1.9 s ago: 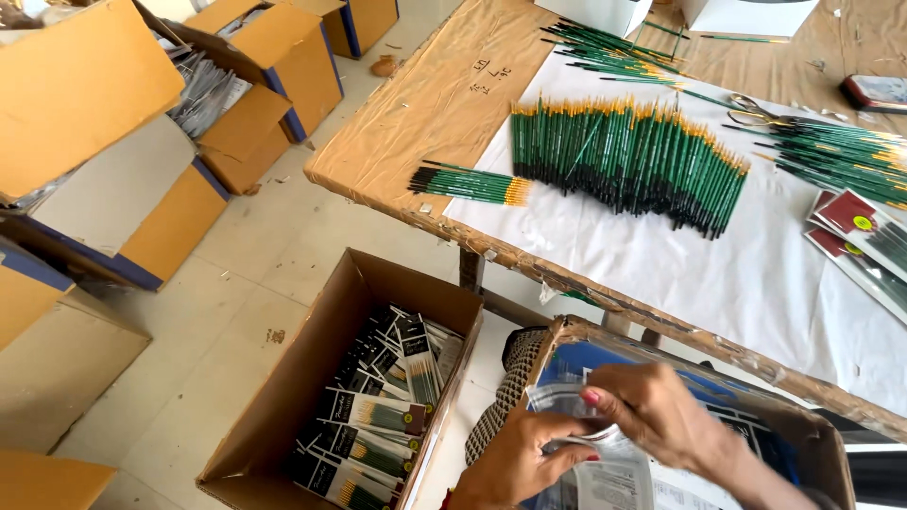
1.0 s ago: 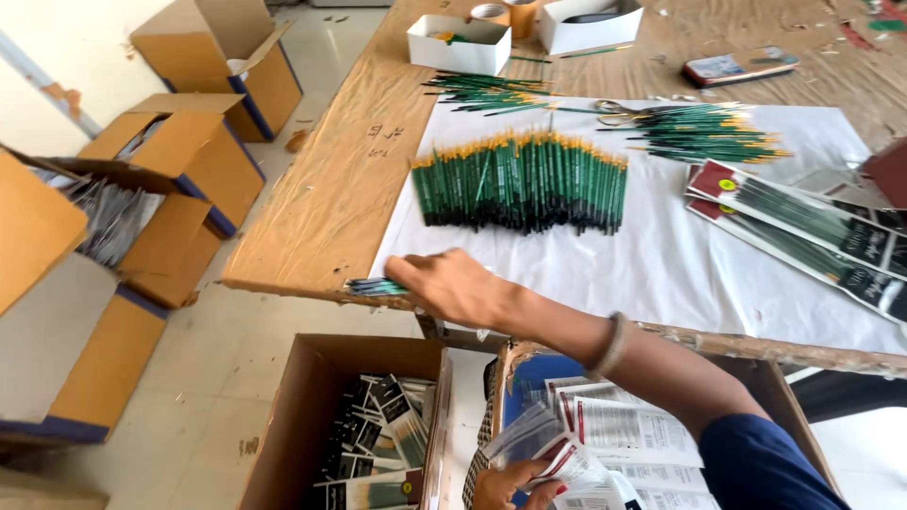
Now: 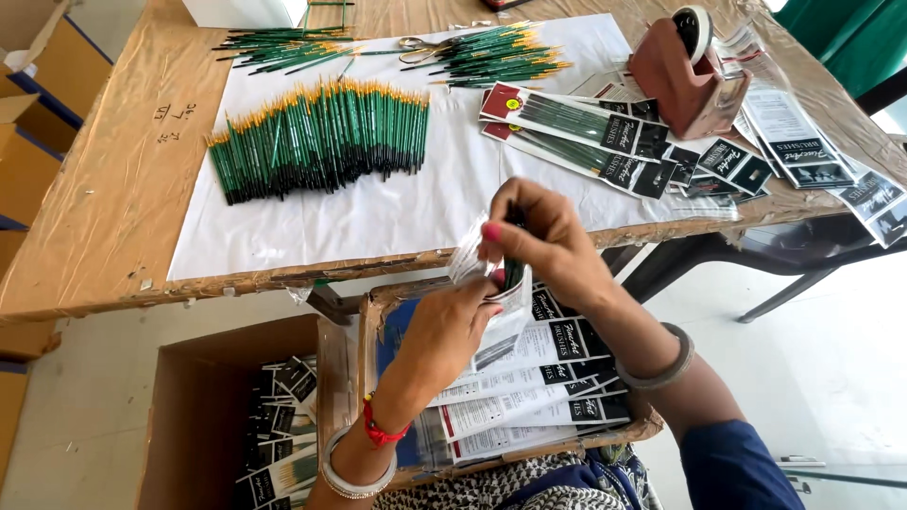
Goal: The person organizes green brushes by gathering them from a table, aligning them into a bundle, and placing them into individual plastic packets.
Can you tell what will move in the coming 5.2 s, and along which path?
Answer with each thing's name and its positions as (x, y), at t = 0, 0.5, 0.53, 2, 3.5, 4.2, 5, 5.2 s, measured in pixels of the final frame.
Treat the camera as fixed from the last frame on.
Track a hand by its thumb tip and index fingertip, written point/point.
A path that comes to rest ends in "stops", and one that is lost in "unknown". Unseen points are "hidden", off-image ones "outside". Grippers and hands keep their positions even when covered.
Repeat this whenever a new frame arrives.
plastic brush packet: (496, 290) (519, 298) (523, 301) (555, 331) (541, 334) (593, 135) stops
empty plastic packet with printed card: hidden hidden hidden hidden (490, 285) (348, 355) (385, 382) (388, 381)
left hand: (500, 308)/(492, 295) (510, 315)/(495, 309) (509, 317)/(494, 309) (535, 356)/(546, 324) (511, 353)/(500, 341) (349, 356)/(332, 330) (368, 389)/(364, 370) (368, 390)/(365, 369)
right hand: (489, 224)/(495, 235) (520, 341)/(520, 299) (520, 347)/(519, 311) (550, 310)/(538, 301) (597, 331)/(606, 326) (557, 336)/(561, 314) (575, 246)/(555, 256) (584, 250)/(556, 250)

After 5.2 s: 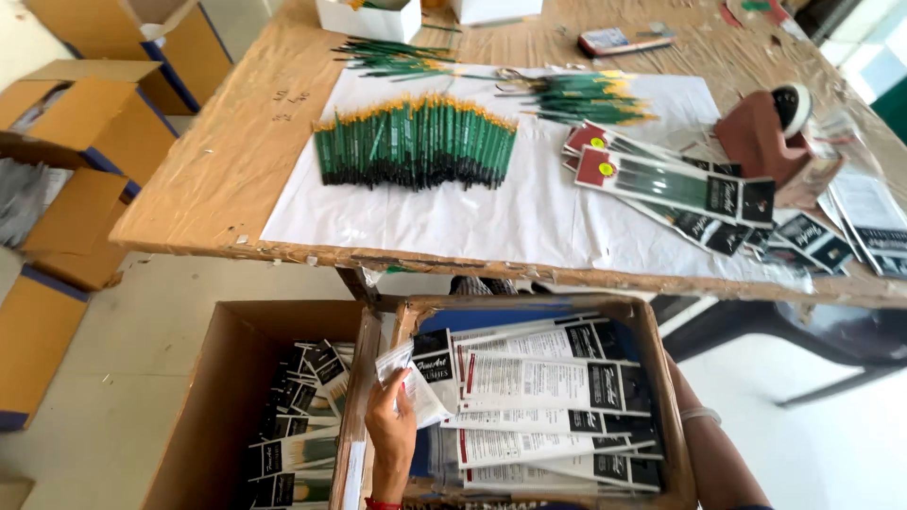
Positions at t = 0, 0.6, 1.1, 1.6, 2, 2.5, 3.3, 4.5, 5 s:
plastic brush packet: (672, 186) (672, 186) (673, 196) (685, 179) (668, 134) (544, 401) (500, 304) stops
empty plastic packet with printed card: (422, 380) (414, 383) (418, 380) (420, 383) (413, 381) (406, 370) (410, 366) (491, 350) (528, 347)
filled brush packet: (645, 154) (645, 154) (645, 154) (674, 158) hidden hidden (516, 361) hidden hidden
filled brush packet: (666, 215) (666, 215) (666, 215) (666, 215) (666, 215) (666, 215) (566, 282) hidden (509, 393)
left hand: (401, 383)/(405, 362) (389, 388)/(395, 369) (393, 384)/(401, 367) (396, 386)/(401, 368) (393, 389)/(398, 370) (391, 381)/(397, 363) (397, 375)/(400, 358) (464, 340)/(464, 322) (434, 399)/(414, 376)
right hand: (641, 302)/(611, 296) (623, 352)/(611, 351) (637, 244)/(646, 170) (637, 177)/(637, 158) (665, 132)/(653, 120) (568, 386)/(547, 339) (600, 291)/(574, 265) (542, 374)/(540, 367) (562, 333)/(549, 326)

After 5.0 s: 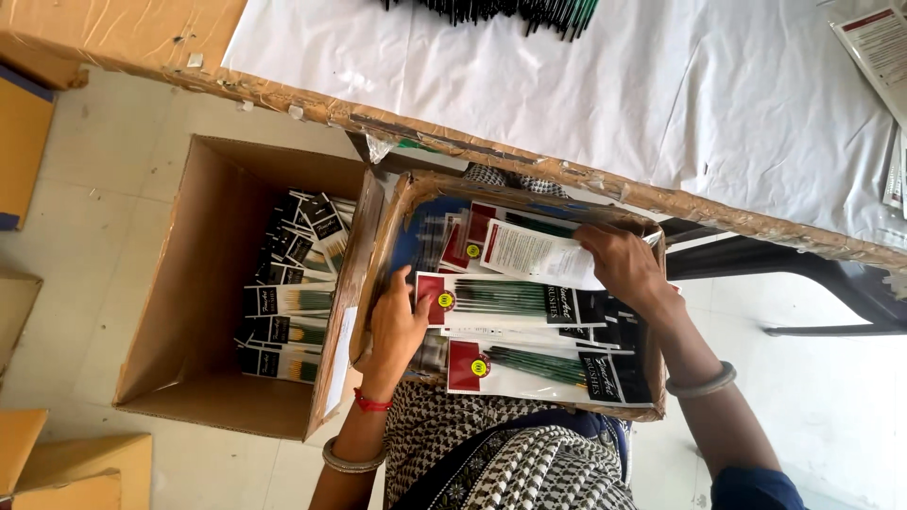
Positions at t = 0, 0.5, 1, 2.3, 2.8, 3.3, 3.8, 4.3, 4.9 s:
filled brush packet: (513, 300) (512, 280) (492, 265) stops
bundle of green brushes: hidden hidden hidden outside outside (659, 1) outside outside outside
left hand: (427, 296)/(407, 268) (427, 271)/(415, 244) (460, 287)/(549, 300) outside (681, 36)/(675, 31) (670, 40)/(670, 36) (678, 45)/(685, 29) (667, 41)/(674, 33) outside
right hand: (590, 245)/(577, 233) (538, 241)/(525, 239) (560, 115)/(551, 109) (627, 32)/(617, 35) (606, 73)/(602, 57) (614, 71)/(611, 49) (607, 77)/(605, 53) (612, 71)/(608, 50) (619, 54)/(617, 39)

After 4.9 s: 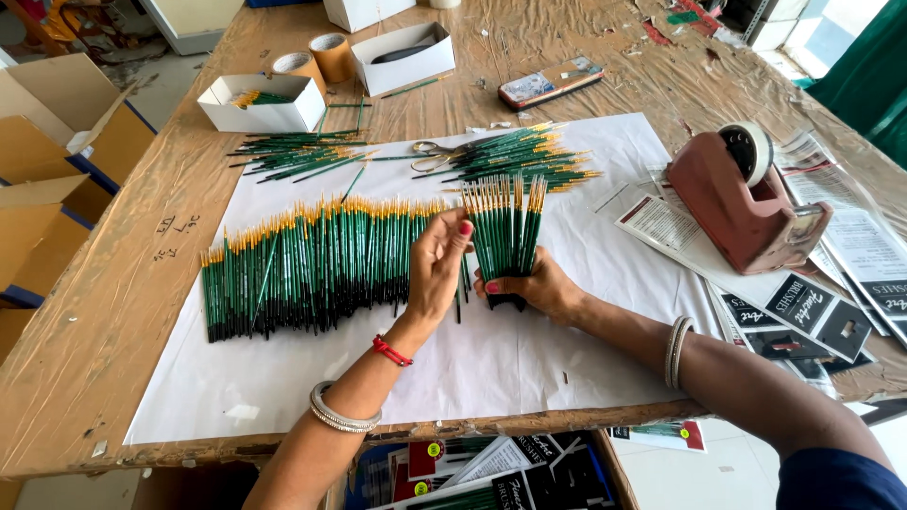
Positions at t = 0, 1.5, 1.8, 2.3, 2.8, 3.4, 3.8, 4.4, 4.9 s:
bundle of green brushes: (505, 238) (490, 243) (449, 242) (453, 237) (457, 240) (432, 304) (130, 376) (133, 359) (122, 365)
bundle of green brushes: hidden hidden hidden hidden hidden hidden hidden (456, 217) (490, 289)
left hand: (469, 226)/(473, 218) (494, 223)/(488, 225) (452, 204)/(468, 220) (500, 226)/(494, 233) (501, 226)/(499, 224) (464, 303)/(448, 326) (209, 365)/(163, 359) (199, 357)/(156, 337) (151, 331)/(120, 322)
right hand: (488, 288)/(482, 278) (489, 286)/(470, 270) (489, 285)/(470, 271) (487, 288)/(471, 276) (488, 276)/(468, 278) (501, 226)/(500, 240) (493, 226)/(505, 238) (447, 211)/(472, 217) (467, 302)/(463, 310)

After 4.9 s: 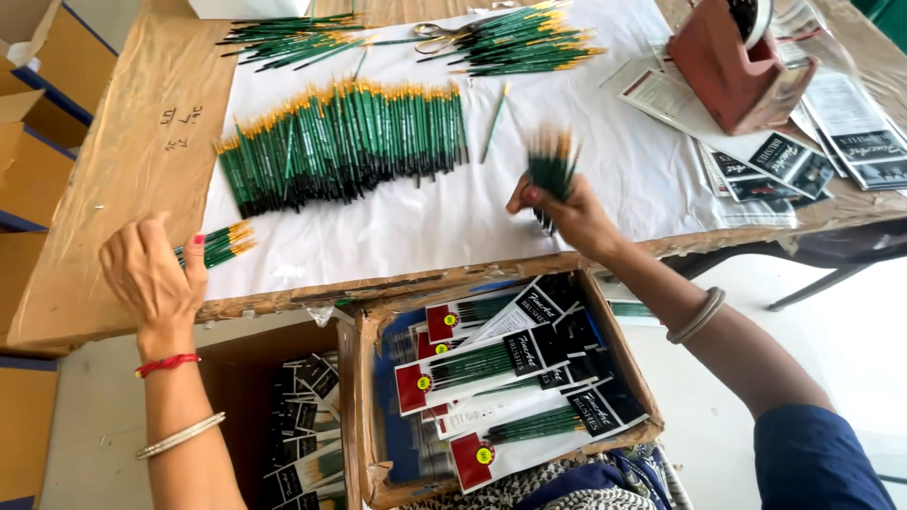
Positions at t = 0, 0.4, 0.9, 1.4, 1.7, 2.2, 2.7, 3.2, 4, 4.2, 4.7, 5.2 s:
bundle of green brushes: (548, 177) (567, 181) (560, 172) (559, 175) (549, 179) (546, 180) (554, 174) (554, 173) (534, 178) (497, 178) (515, 176) (521, 174)
left hand: (212, 234)/(179, 227) (520, 185)/(529, 170) (569, 220)/(568, 196) (560, 214)/(568, 196) (559, 224)/(568, 197) (556, 222)/(570, 200) (479, 145)/(499, 144) (522, 165)/(510, 159) (513, 152)/(511, 154) (478, 134)/(491, 150) (514, 143)/(522, 156) (551, 163)/(546, 150)
right hand: (527, 191)/(520, 201) (525, 216)/(517, 219) (518, 232)/(516, 216) (517, 232)/(518, 216) (515, 239)/(511, 229) (517, 237)/(510, 231) (515, 222)/(503, 214) (513, 221)/(503, 213) (512, 223)/(498, 211) (514, 220)/(499, 205) (514, 220)/(500, 210) (521, 220)/(504, 211)

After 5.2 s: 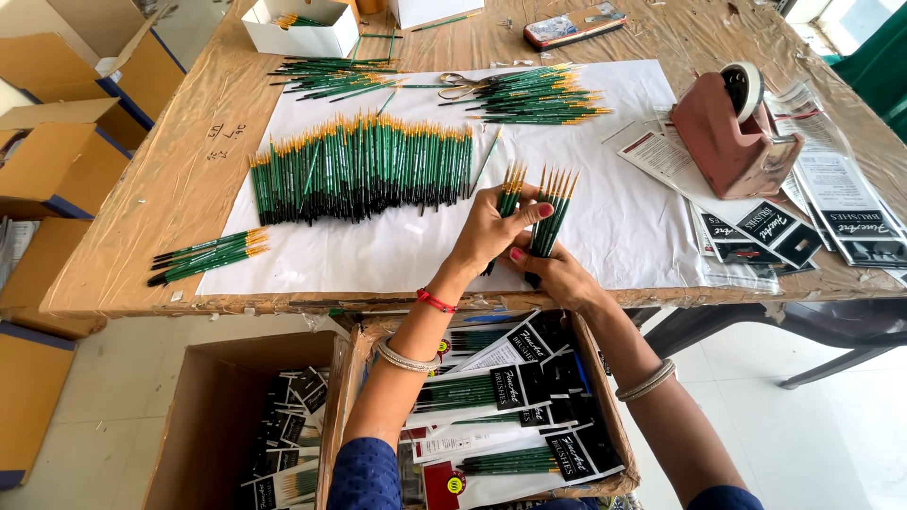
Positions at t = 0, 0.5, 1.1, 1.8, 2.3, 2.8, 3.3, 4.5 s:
bundle of green brushes: (506, 213) (441, 219) (294, 249) (313, 250) (296, 253) stops
bundle of green brushes: hidden (556, 230) (569, 217) (494, 166) (549, 129) (552, 224) (535, 219) (528, 220)
left hand: (544, 205)/(543, 193) (465, 205)/(460, 229) (345, 259)/(307, 239) (349, 271)/(318, 237) (346, 272)/(311, 234) (483, 222)/(497, 218) (560, 257)/(564, 241) (551, 253)/(564, 242)
right hand: (514, 255)/(500, 245) (516, 255)/(496, 230) (532, 242)/(513, 238) (478, 155)/(505, 152) (539, 132)/(544, 133) (531, 252)/(519, 262) (520, 263)/(523, 231) (517, 268)/(516, 241)

